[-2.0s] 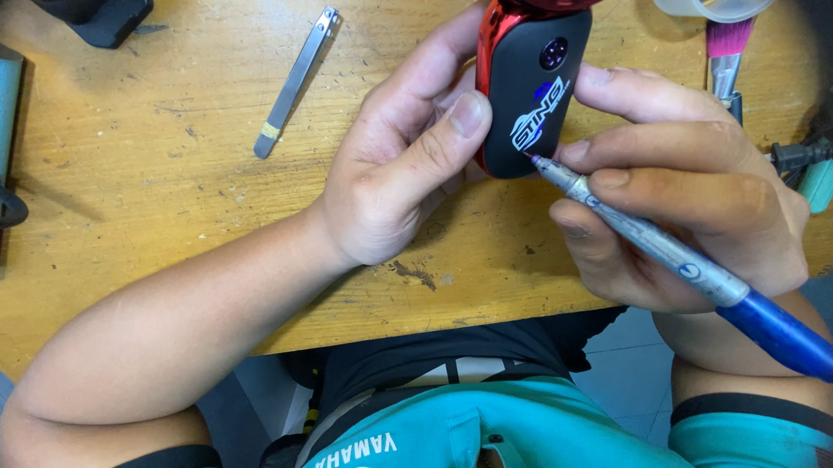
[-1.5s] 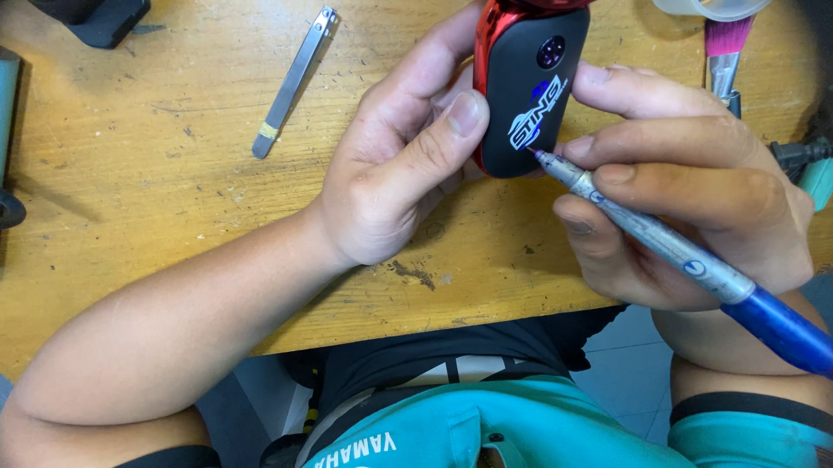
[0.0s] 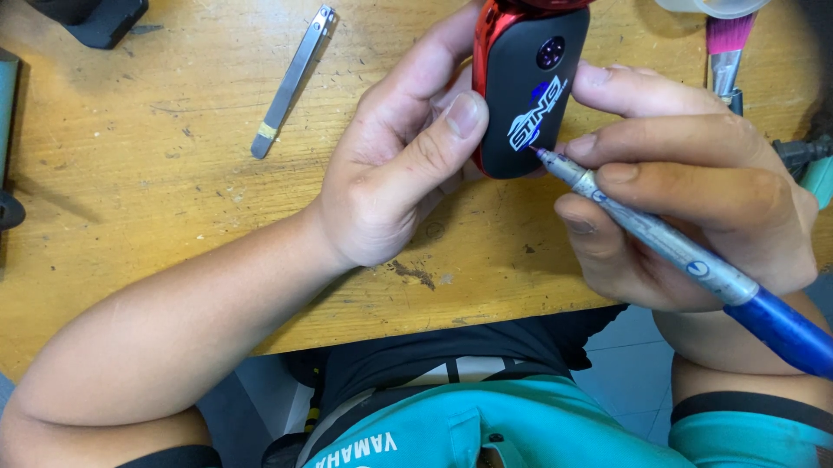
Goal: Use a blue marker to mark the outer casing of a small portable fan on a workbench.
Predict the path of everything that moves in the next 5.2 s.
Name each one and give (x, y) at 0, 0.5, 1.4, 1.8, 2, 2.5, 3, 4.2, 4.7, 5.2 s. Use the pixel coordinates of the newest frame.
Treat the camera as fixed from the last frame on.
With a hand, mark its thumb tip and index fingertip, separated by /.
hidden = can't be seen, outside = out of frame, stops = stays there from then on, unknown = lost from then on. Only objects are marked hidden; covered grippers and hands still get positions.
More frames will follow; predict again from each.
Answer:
right hand: (546, 203)/(623, 182) (551, 202)/(618, 184) (561, 198)/(606, 179) (562, 190)/(609, 174) (560, 190)/(611, 175) (557, 199)/(609, 180) (563, 191)/(608, 174) (563, 199)/(607, 178) (564, 196)/(618, 177) (555, 206)/(606, 182)

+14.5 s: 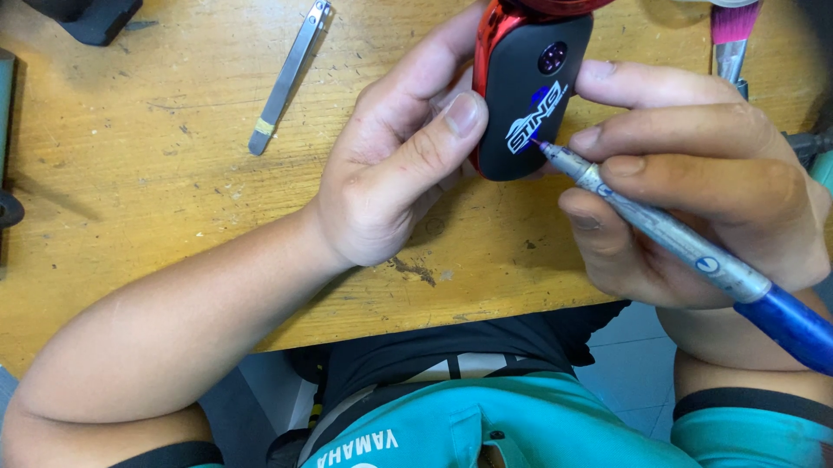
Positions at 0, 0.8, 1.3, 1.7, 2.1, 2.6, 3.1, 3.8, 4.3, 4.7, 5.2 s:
red and black portable fan: (532, 74) (535, 74) (535, 75) (535, 73) (534, 75) (535, 75) (535, 75) (536, 73) (537, 72) (536, 62) (521, 39)
blue marker: (692, 252) (694, 256) (688, 258) (688, 259) (685, 261) (684, 263) (695, 258) (692, 258) (689, 258) (725, 232) (735, 246)
left hand: (471, 115)/(511, 9) (475, 117)/(512, 6) (475, 120)/(512, 4) (475, 118)/(512, 6) (475, 117)/(512, 6) (477, 117)/(515, 6) (478, 118)/(518, 6) (476, 121)/(512, 5) (476, 119)/(512, 7) (469, 108)/outside (429, 22)/(522, 23)
right hand: (562, 194)/(607, 172) (567, 196)/(612, 172) (556, 201)/(614, 178) (551, 201)/(616, 181) (549, 205)/(617, 184) (545, 203)/(616, 182) (566, 196)/(613, 176) (566, 196)/(603, 175) (557, 201)/(627, 177) (590, 192)/(658, 160) (584, 188)/(653, 155)

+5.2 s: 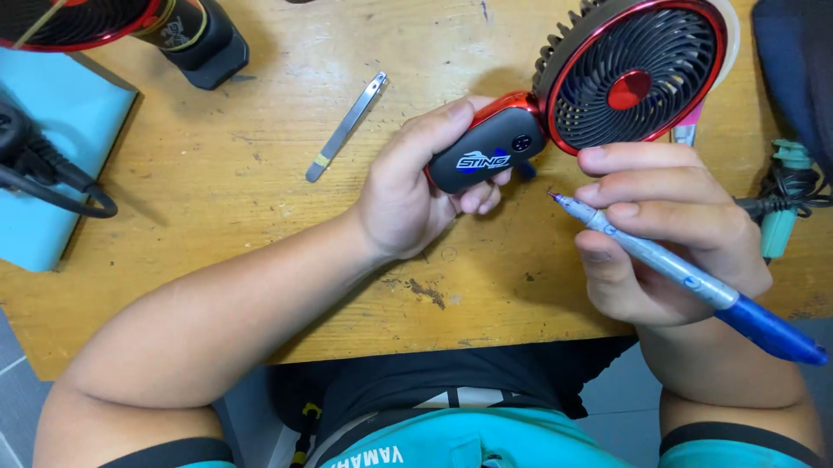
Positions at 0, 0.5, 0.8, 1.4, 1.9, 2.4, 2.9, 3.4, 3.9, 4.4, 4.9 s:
red and black portable fan: (526, 121) (526, 100) (528, 97) (533, 94) (539, 97) (537, 100) (537, 102) (538, 102) (540, 104) (533, 103) (537, 111)
blue marker: (687, 277) (693, 265) (689, 263) (653, 254) (646, 257) (644, 261) (651, 264) (647, 266) (658, 263) (683, 253) (678, 263)
left hand: (460, 106)/(526, 110) (458, 99)/(528, 91) (460, 99)/(531, 88) (469, 108)/(533, 93) (472, 119)/(533, 89) (472, 126)/(531, 92) (474, 128)/(533, 91) (476, 130)/(534, 89) (479, 132)/(533, 88) (493, 159)/(531, 88) (495, 163)/(535, 95)
right hand: (574, 232)/(624, 208) (574, 224)/(622, 194) (570, 222)/(618, 191) (540, 220)/(581, 193) (535, 218)/(577, 194) (534, 216)/(576, 197) (541, 218)/(584, 198) (536, 217)/(577, 197) (543, 215)/(588, 195) (564, 207)/(616, 179) (559, 210)/(613, 187)

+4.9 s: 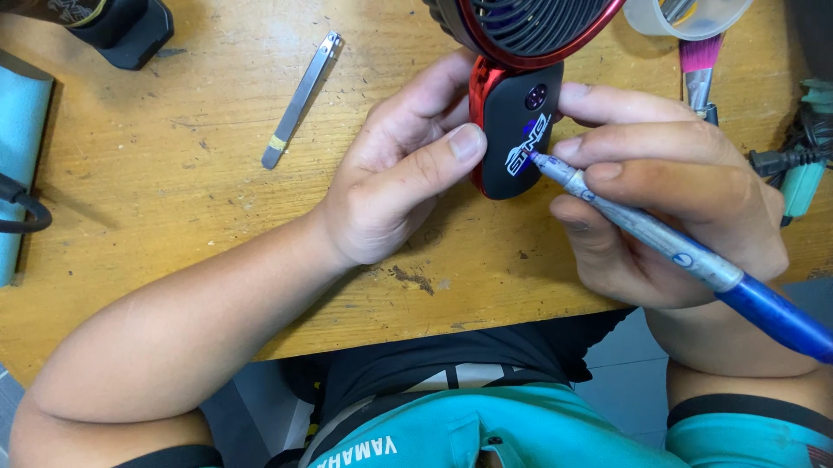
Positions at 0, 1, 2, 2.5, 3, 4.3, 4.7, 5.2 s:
red and black portable fan: (519, 83) (516, 82) (468, 75) (483, 76) (507, 74) (519, 86) stops
blue marker: (682, 254) (681, 253) (590, 127) (574, 125) (738, 206) (654, 255) stops
blue marker cap: hidden (440, 218) (565, 94) (545, 97) (559, 42) hidden hidden hidden
left hand: (473, 146)/(517, 65) (471, 145)/(511, 56) (426, 96)/outside (441, 111)/(490, 23) (458, 133)/(503, 33) (476, 145)/(521, 66) stops
right hand: (547, 196)/(606, 169) (547, 204)/(602, 178) (562, 103)/(571, 83) (541, 110)/(546, 92) (704, 243)/(695, 96) (544, 205)/(599, 183) stops

